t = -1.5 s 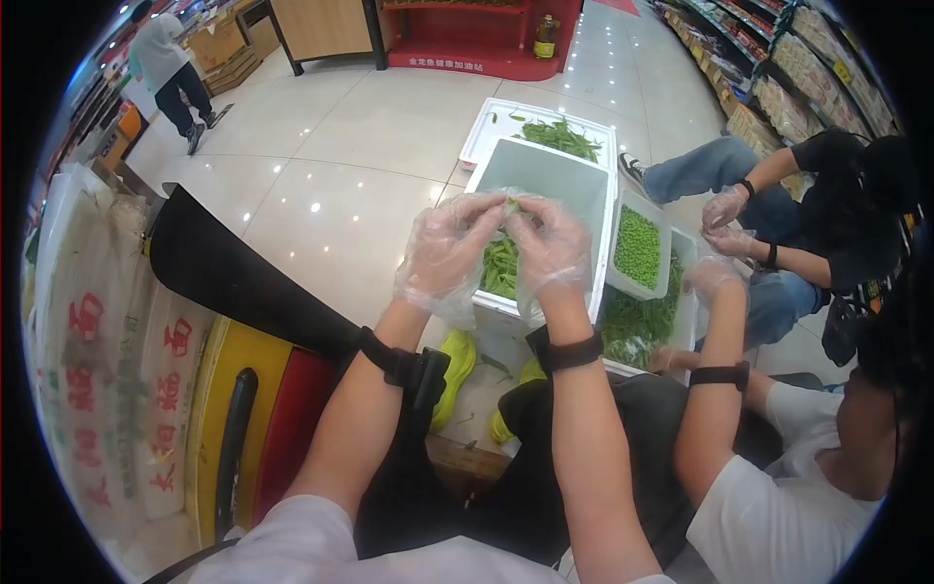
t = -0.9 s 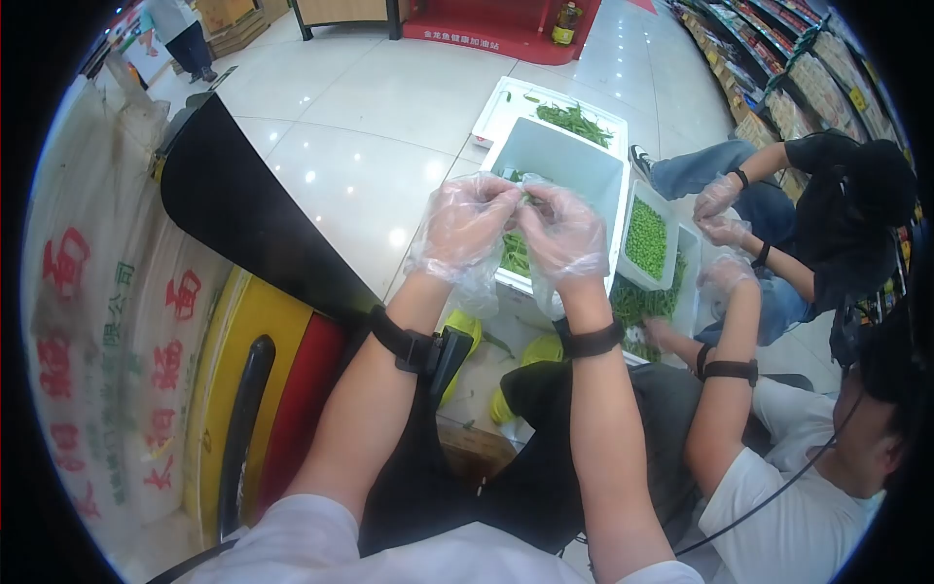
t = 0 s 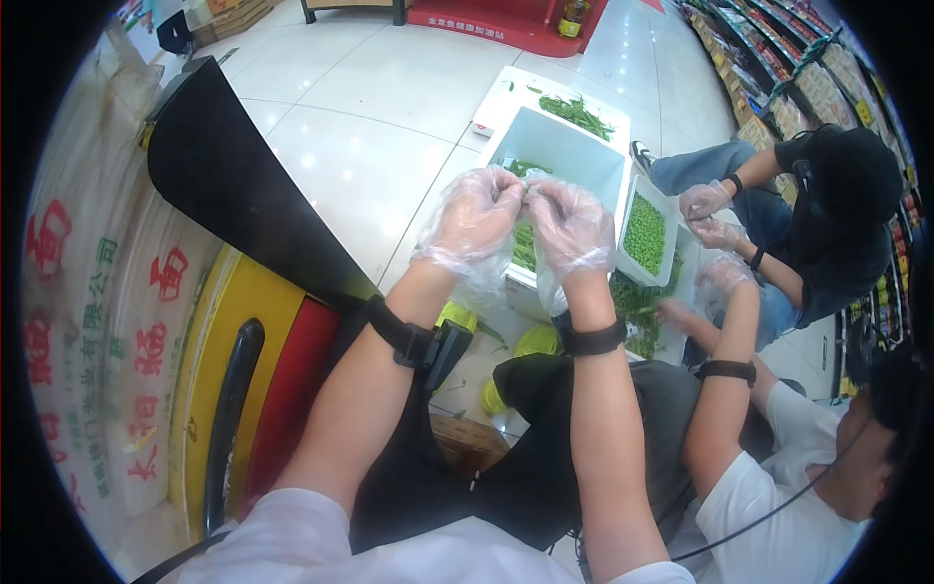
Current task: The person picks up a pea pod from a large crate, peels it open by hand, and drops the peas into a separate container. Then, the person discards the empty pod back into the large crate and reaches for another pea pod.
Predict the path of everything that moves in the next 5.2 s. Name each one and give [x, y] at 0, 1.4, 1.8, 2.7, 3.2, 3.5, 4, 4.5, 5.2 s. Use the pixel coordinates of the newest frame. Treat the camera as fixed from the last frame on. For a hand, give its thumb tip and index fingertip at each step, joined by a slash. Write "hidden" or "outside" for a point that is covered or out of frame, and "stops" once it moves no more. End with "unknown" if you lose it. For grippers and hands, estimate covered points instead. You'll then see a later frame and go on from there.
green pea pod: [525, 190] [539, 184] [539, 186] [548, 185] [557, 187] [565, 187] [588, 187] [579, 187] [548, 206]
left hand: [517, 192]/[518, 193] [532, 185]/[533, 181] [517, 177]/[524, 173] [523, 173]/[527, 166] [538, 184]/[524, 171] [543, 186]/[528, 175] [545, 188]/[531, 176] [539, 179]/[526, 173] [524, 195]/[510, 186]
right hand: [536, 197]/[538, 187] [547, 186]/[545, 183] [553, 182]/[551, 177] [570, 180]/[567, 175] [571, 181]/[566, 177] [582, 181]/[578, 176] [618, 185]/[612, 178] [605, 179]/[599, 177] [538, 208]/[547, 198]

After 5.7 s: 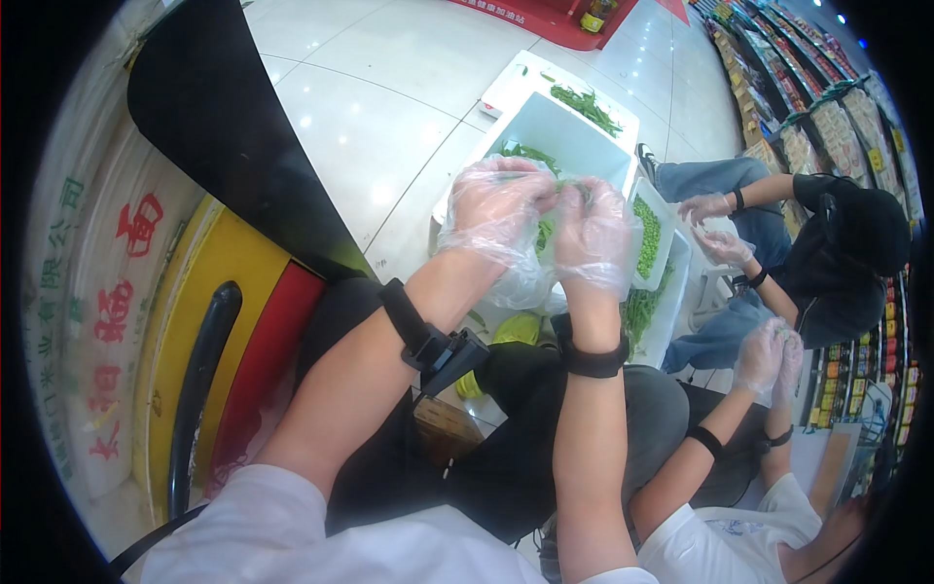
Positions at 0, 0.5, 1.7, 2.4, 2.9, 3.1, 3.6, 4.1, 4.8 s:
green pea pod: [566, 185] [581, 183] [649, 166] hidden hidden hidden hidden hidden hidden
handful of shelled peas: hidden hidden [527, 180] [551, 178] hidden hidden hidden hidden hidden
left hand: [550, 179]/[533, 166] [561, 180]/[549, 173] [500, 123]/[536, 155] [503, 117]/[572, 146] [544, 149]/[578, 137] [568, 154]/[567, 127] [553, 149]/[541, 130] [540, 162]/[542, 145] [473, 81]/[501, 96]
right hand: [571, 192]/[581, 183] [599, 186]/[607, 180] [668, 196]/[671, 192] [597, 175]/[552, 154] [586, 169]/[554, 139] [594, 167]/[567, 141] [561, 157]/[531, 153] [557, 148]/[542, 146] [640, 193]/[633, 210]

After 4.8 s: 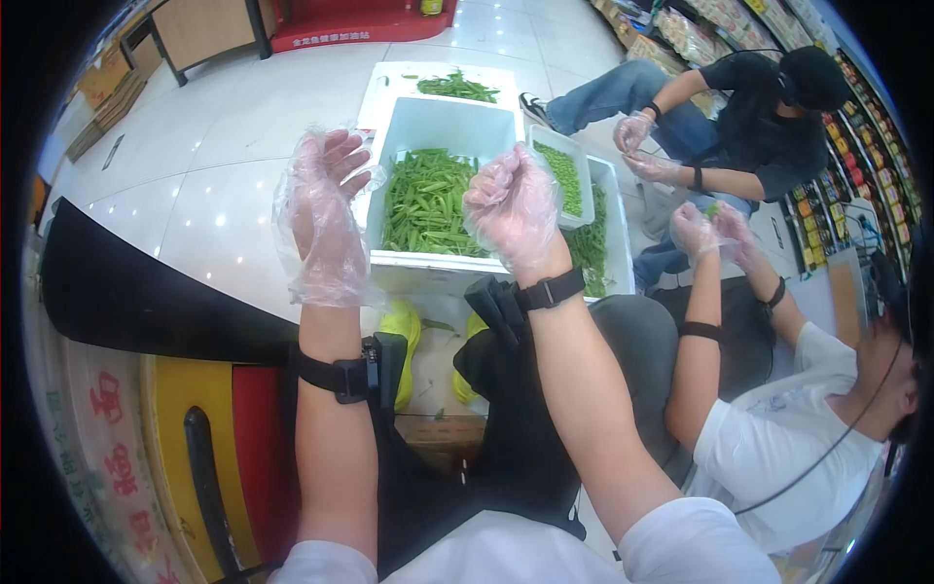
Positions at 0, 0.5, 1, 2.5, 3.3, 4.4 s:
green pea pod: hidden hidden hidden hidden [466, 185] [348, 141]
left hand: [306, 140]/[342, 134] [306, 138]/[346, 136] [346, 132]/[384, 140] [410, 183]/[409, 178] [416, 166]/[418, 149] [348, 155]/[353, 141]
right hand: [517, 147]/[514, 169] [571, 190]/[566, 190] [552, 242]/[557, 244] [414, 314]/[422, 307] [451, 202]/[467, 187] [361, 177]/[367, 164]

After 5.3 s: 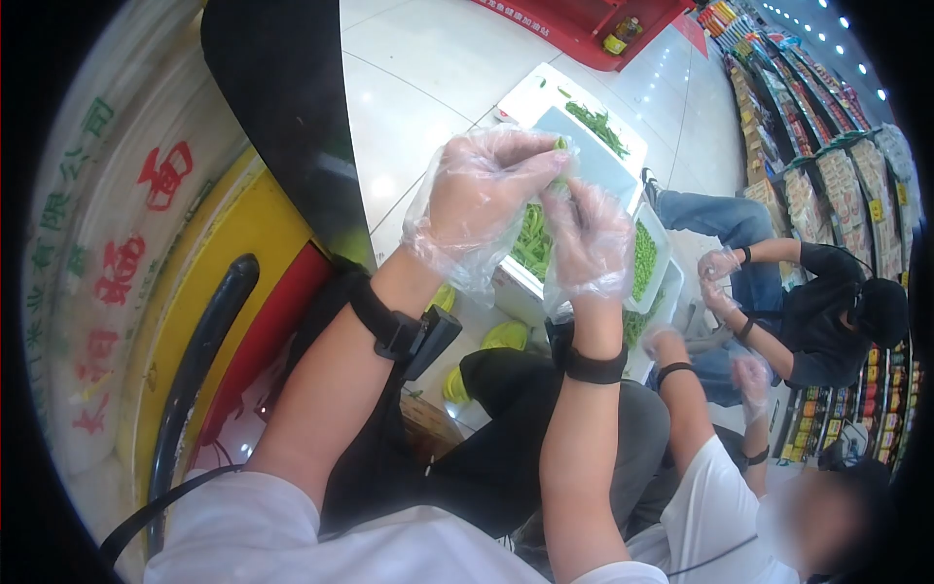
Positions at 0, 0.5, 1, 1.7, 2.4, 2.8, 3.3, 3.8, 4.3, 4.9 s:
green pea pod: [560, 158] [551, 176] [547, 180] [542, 179] [545, 183] [549, 195] stops
left hand: [554, 161]/[561, 148] [539, 152]/[550, 152] [531, 161]/[538, 157] [527, 173]/[532, 164] [541, 190]/[539, 177] [540, 204]/[542, 189] [543, 204]/[542, 197] [545, 213]/[542, 210] [544, 203]/[541, 205] [535, 200]/[535, 197]
right hand: [545, 196]/[557, 185] [544, 200]/[555, 177] [547, 202]/[556, 187] [543, 201]/[553, 188] [544, 207]/[548, 205] [553, 208]/[555, 199] [565, 203]/[554, 208] [562, 216]/[562, 205] [556, 210]/[559, 198] [553, 219]/[550, 206]

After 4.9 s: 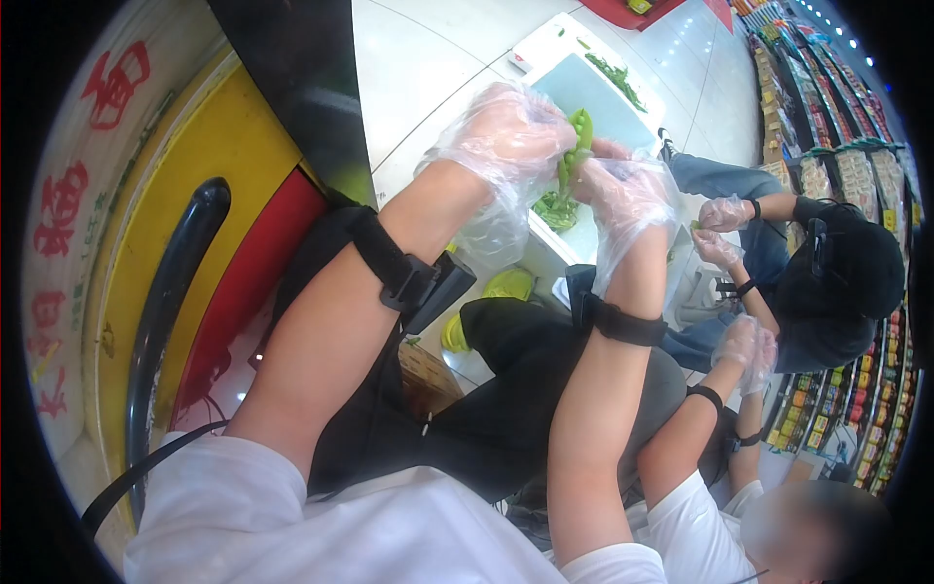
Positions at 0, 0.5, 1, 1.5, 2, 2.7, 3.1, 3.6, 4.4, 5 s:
green pea pod: [579, 137] [574, 132] [572, 135] [576, 131] [565, 110] [541, 107] [532, 129] [533, 111] [537, 122] [538, 117]
left hand: [560, 138]/[560, 136] [558, 124]/[556, 115] [556, 127]/[555, 118] [577, 103]/[571, 114] [540, 87]/[559, 96] [510, 80]/[538, 86] [501, 89]/[523, 104] [501, 80]/[525, 89] [506, 95]/[522, 100] [503, 94]/[522, 97]
right hand: [579, 161]/[574, 148] [578, 150]/[568, 146] [573, 163]/[558, 155] [570, 160]/[560, 155] [572, 146]/[571, 132] [560, 141]/[562, 128] [554, 164]/[559, 143] [558, 144]/[569, 123] [567, 151]/[564, 126] [560, 134]/[567, 114]

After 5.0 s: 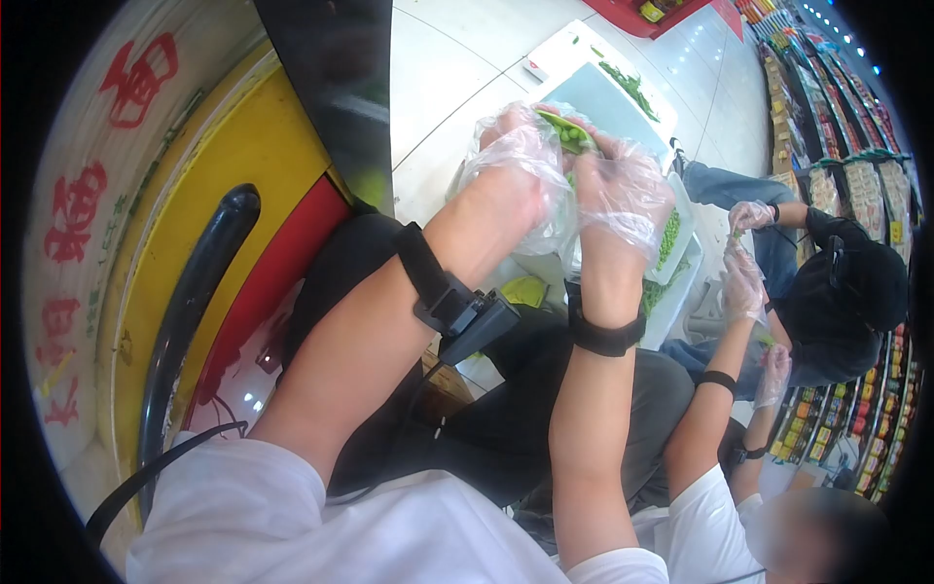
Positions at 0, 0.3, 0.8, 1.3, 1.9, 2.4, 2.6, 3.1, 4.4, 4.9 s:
green pea pod: [568, 131] [569, 132] [570, 132] [573, 132] [573, 134] [579, 137] [579, 136] [589, 139] [630, 131] [674, 134]
left hand: [532, 106]/[552, 110] [533, 110]/[551, 112] [534, 113]/[551, 115] [544, 112]/[557, 116] [546, 117]/[558, 121] [551, 123]/[570, 125] [547, 123]/[567, 126] [544, 118]/[582, 115] [547, 99]/[590, 99] [555, 101]/[589, 102]
right hand: [590, 150]/[596, 130] [587, 148]/[594, 133] [595, 153]/[598, 143] [592, 150]/[600, 144] [591, 148]/[602, 148] [578, 144]/[606, 146] [577, 146]/[604, 145] [587, 142]/[607, 140] [637, 140]/[631, 130] [682, 139]/[654, 122]

